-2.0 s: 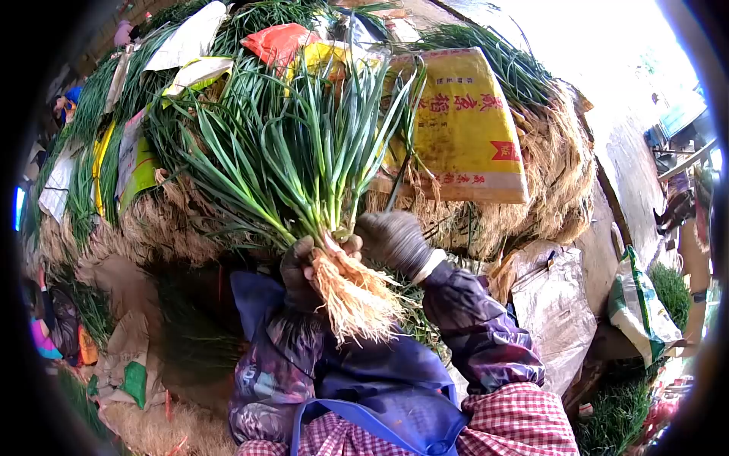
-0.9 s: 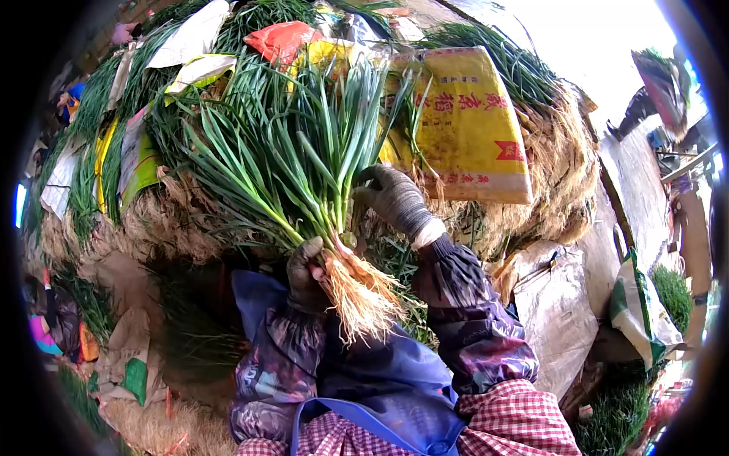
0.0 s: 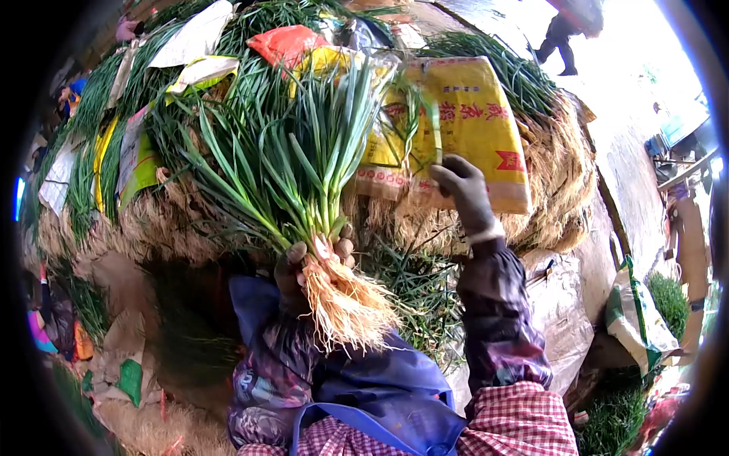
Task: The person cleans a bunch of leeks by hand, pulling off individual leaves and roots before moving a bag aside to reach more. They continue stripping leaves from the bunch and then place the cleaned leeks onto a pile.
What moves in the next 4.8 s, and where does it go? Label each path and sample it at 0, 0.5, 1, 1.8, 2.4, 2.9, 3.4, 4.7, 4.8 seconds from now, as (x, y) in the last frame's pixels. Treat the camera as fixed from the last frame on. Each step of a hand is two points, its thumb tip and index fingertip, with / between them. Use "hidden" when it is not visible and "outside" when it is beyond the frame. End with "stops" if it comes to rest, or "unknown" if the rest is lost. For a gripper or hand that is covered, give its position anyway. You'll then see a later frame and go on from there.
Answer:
large bunch of leeks: (302, 205) (310, 213) (276, 230) (129, 317) (183, 290) (154, 333) (181, 298) (166, 353) (165, 344)
single thin leek: (410, 137) (410, 137) (350, 226) hidden hidden hidden hidden hidden hidden
left hand: (296, 247)/(342, 227) (287, 251)/(331, 225) (263, 263)/(316, 236) (281, 274)/(306, 263) (292, 258)/(301, 263) (250, 299)/(271, 302) (191, 360)/(205, 366) (237, 355)/(241, 356) (236, 350)/(240, 352)
right hand: (432, 170)/(431, 168) (397, 279)/(401, 274) (377, 249)/(378, 246) (289, 344)/(284, 286) (308, 311)/(300, 278) (286, 403)/(250, 326) (277, 319)/(274, 320) (261, 252)/(269, 259) (259, 259)/(267, 264)

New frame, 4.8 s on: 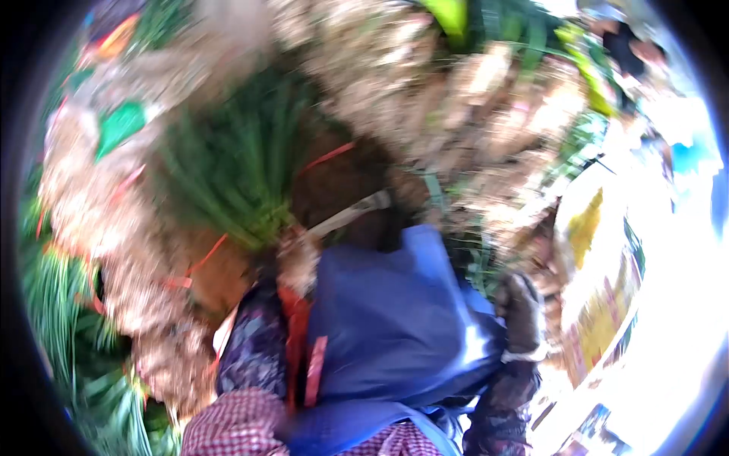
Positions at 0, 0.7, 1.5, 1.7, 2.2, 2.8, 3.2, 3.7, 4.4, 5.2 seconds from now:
large bunch of leeks: (248, 182) (257, 195) stops
yellow sack with red print: hidden (603, 282) (510, 440) (479, 443) outside stops
lime-green and white sack: (447, 17) (447, 17) (447, 17) (447, 17) (447, 17) (447, 17) outside outside (649, 140) (588, 189)
heap of untrimmed leeks: (505, 47) (505, 47) (505, 47) (505, 47) (505, 47) (505, 47) (513, 50) (528, 61) (647, 241) (602, 273)
left hand: (274, 230)/(274, 233) (273, 204)/(270, 201) (386, 167)/(376, 157) (390, 169)/(374, 157) (435, 192)/(426, 179) (508, 99)/(488, 63) (471, 12)/(446, 11) (494, 2)/outside (670, 212)/(665, 197) (551, 220)/(536, 227)
right hand: (514, 278)/(500, 279) (587, 357)/(592, 362) outside outside (494, 413)/(501, 410) (606, 215)/(628, 202) (600, 101)/(619, 86) (626, 88)/(619, 87) (686, 304)/(686, 287) (613, 353)/(612, 353)

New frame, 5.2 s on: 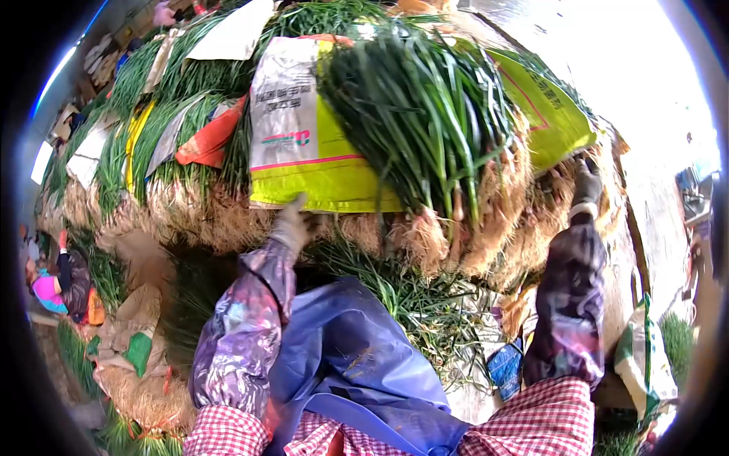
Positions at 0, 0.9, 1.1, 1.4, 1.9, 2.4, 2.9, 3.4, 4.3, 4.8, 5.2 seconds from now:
lime-green and white sack: (302, 137) (290, 155) stops
heap of untrimmed leeks: (433, 137) (432, 155) stops
small bunch of leeks: hidden (431, 229) (402, 267) (365, 307) (354, 317) (326, 307) (281, 299) (324, 312) (311, 313) (342, 286) (295, 298)
left hand: (301, 190)/(312, 201) (421, 299)/(435, 304) (400, 315)/(406, 328) (348, 339)/(360, 362) (346, 358)/(355, 382) (323, 348)/(330, 383) (347, 327)/(368, 308) (340, 327)/(362, 338) (327, 350)/(349, 360) (362, 299)/(372, 294) (306, 324)/(330, 305)
right hand: (579, 157)/(583, 156) (434, 322)/(443, 324) (438, 314)/(435, 305) (447, 261)/(438, 265) (426, 263)/(426, 271) (342, 331)/(330, 316) (431, 272)/(440, 272) (358, 302)/(359, 300) (418, 269)/(430, 257) (376, 317)/(386, 295) (411, 277)/(404, 275)

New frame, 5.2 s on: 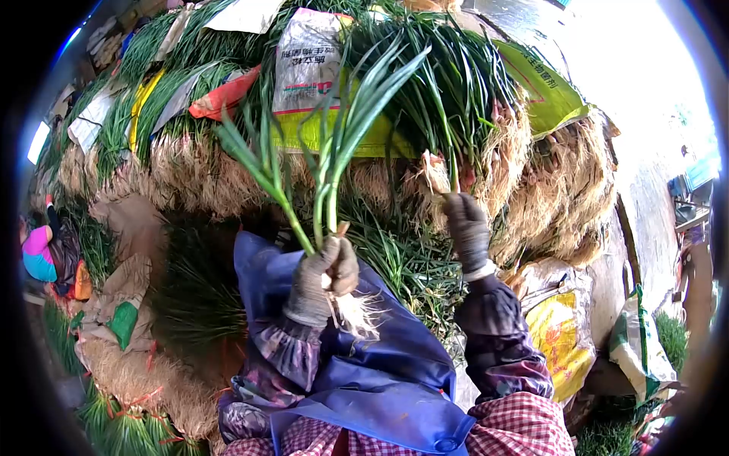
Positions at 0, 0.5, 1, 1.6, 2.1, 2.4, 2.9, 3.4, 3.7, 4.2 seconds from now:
small bunch of leeks: (317, 211) (323, 199) (339, 217) (341, 223) (307, 195) (345, 208) (330, 225) (335, 225) (332, 231) (329, 211)
left hand: (327, 238)/(351, 225) (351, 234)/(358, 241) (379, 263)/(372, 250) (353, 271)/(358, 271) (344, 225)/(345, 234) (394, 250)/(392, 233) (365, 251)/(368, 260) (366, 263)/(370, 270) (355, 277)/(357, 286) (376, 251)/(376, 255)
right hand: (431, 204)/(423, 205) (448, 190)/(452, 191) (431, 241)/(444, 222) (400, 224)/(406, 216) (434, 123)/(432, 122) (395, 160)/(398, 160) (380, 224)/(386, 218) (367, 213)/(375, 209) (382, 206)/(386, 207) (470, 170)/(479, 176)

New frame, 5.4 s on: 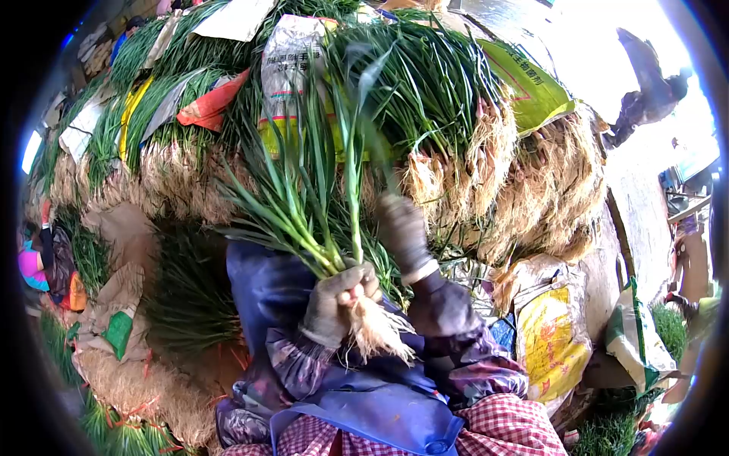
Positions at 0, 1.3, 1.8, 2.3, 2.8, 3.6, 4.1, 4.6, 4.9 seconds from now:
small bunch of leeks: (325, 234) (313, 224) (297, 223) (290, 212) (287, 223) (287, 217) (275, 211) (327, 230) (323, 228)
left hand: (358, 272)/(355, 283) (340, 259)/(343, 250) (311, 275)/(318, 251) (312, 253)/(326, 226) (303, 280)/(320, 269) (306, 270)/(332, 234) (289, 257)/(309, 231) (354, 259)/(369, 253) (334, 261)/(350, 257)
right hand: (373, 214)/(381, 219) (383, 225)/(398, 226) (412, 193)/(413, 191) (426, 212)/(429, 207) (329, 195)/(339, 192) (430, 171)/(439, 176) (455, 165)/(459, 158) (365, 223)/(370, 221) (363, 247)/(352, 221)

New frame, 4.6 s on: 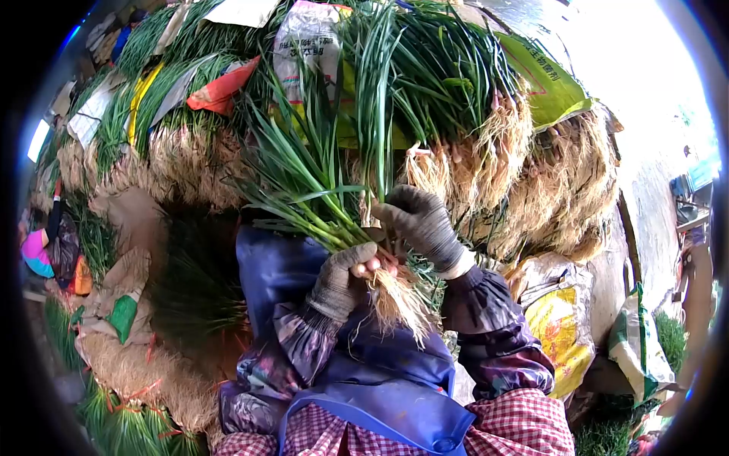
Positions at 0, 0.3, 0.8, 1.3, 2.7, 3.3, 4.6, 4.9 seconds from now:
small bunch of leeks: (336, 217) (332, 214) (290, 219) (315, 212) (324, 212) (323, 219) (312, 213) (298, 215)
left hand: (363, 248)/(378, 242) (343, 249)/(359, 245) (298, 250)/(318, 217) (344, 237)/(351, 226) (340, 241)/(346, 257) (338, 247)/(351, 244) (348, 249)/(355, 249) (329, 254)/(334, 249)
right hand: (376, 211)/(381, 210) (373, 235)/(362, 208) (363, 215)/(378, 208) (369, 187)/(368, 191) (356, 229)/(357, 220) (362, 193)/(359, 195) (350, 210)/(358, 211) (386, 192)/(384, 202)

